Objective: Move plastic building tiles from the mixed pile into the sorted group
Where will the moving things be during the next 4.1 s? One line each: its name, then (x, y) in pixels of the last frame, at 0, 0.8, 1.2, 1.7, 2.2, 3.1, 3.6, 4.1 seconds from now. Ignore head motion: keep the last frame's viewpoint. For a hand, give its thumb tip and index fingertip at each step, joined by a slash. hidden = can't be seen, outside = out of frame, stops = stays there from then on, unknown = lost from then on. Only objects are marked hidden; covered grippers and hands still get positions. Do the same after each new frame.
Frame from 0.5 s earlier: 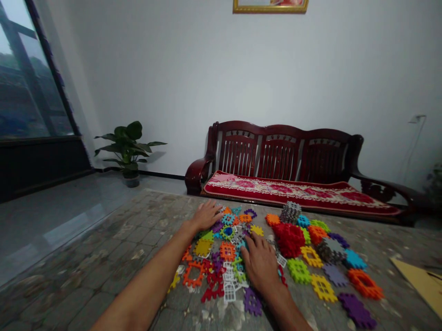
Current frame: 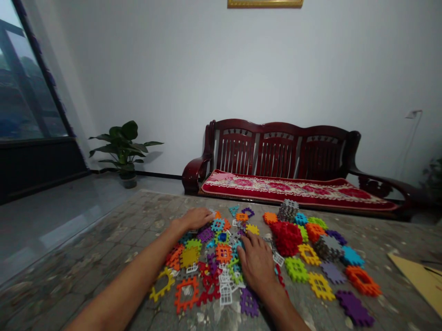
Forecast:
gray tile with white window: hidden (206, 215) (206, 215) (206, 215) (209, 214) (233, 228) (236, 233) (240, 241)
left hand: (215, 216)/(211, 221) (244, 225)/(243, 221) (237, 234)/(233, 231) (204, 220)/(208, 209) (205, 217)/(211, 208) (230, 225)/(226, 226) (233, 232)/(229, 231) (236, 239)/(233, 236)
right hand: (240, 247)/(240, 238) (241, 247)/(241, 238) (242, 248)/(241, 240) (242, 248)/(241, 239) (241, 248)/(241, 239) (242, 248)/(241, 239) (243, 247)/(244, 230) (242, 249)/(244, 229)

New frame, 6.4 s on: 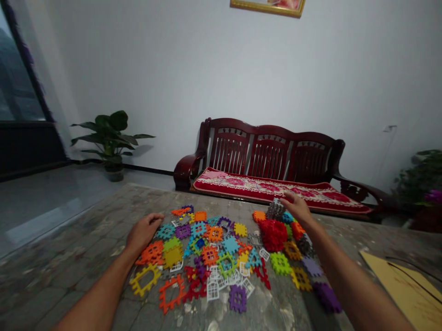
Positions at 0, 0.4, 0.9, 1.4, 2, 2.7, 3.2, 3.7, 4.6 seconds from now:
light blue window tile: (199, 229) (199, 229) (199, 229) (199, 229) (199, 229) (198, 229) (195, 220) (197, 222) (201, 225)
left hand: (162, 219)/(163, 219) (164, 221)/(167, 219) (171, 226)/(177, 222) (176, 231)/(179, 223) (179, 226)/(182, 225) (194, 234)/(198, 224) (192, 221)/(189, 222) unknown

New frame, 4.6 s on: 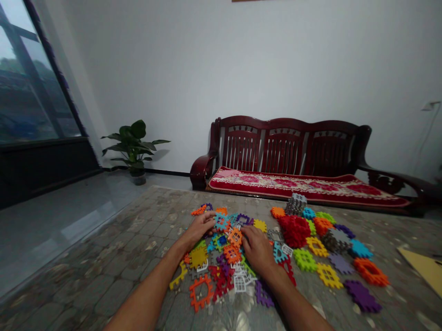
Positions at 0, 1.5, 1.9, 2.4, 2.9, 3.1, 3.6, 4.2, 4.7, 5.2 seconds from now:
light blue window tile: (220, 222) (225, 233) (226, 238) (226, 240) (229, 236) (217, 224) (191, 230) hidden hidden hidden
purple lattice tile: (205, 230) (205, 230) (205, 230) (205, 230) (205, 230) (205, 230) (205, 230) (209, 228) (206, 221) (210, 219)
left hand: (219, 222)/(219, 217) (224, 229)/(222, 216) (225, 230)/(224, 219) (229, 231)/(228, 221) (228, 235)/(228, 226) (217, 219)/(215, 216) (196, 216)/(192, 221) (210, 236)/(211, 225) (210, 222)/(211, 224) (210, 215)/(206, 217)
right hand: (244, 238)/(238, 233) (235, 246)/(232, 224) (233, 246)/(228, 227) (233, 242)/(229, 231) (241, 235)/(235, 227) (249, 233)/(241, 224) (248, 240)/(236, 234) stops

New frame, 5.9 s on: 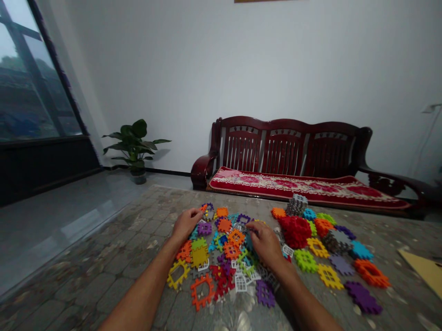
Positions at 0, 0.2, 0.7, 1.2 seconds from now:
left hand: (202, 213)/(202, 217) (199, 215)/(199, 213) (204, 222)/(207, 213) (204, 222)/(207, 215)
right hand: (254, 233)/(245, 227) (254, 229)/(247, 223) (227, 229)/(223, 219) (239, 218)/(235, 214)

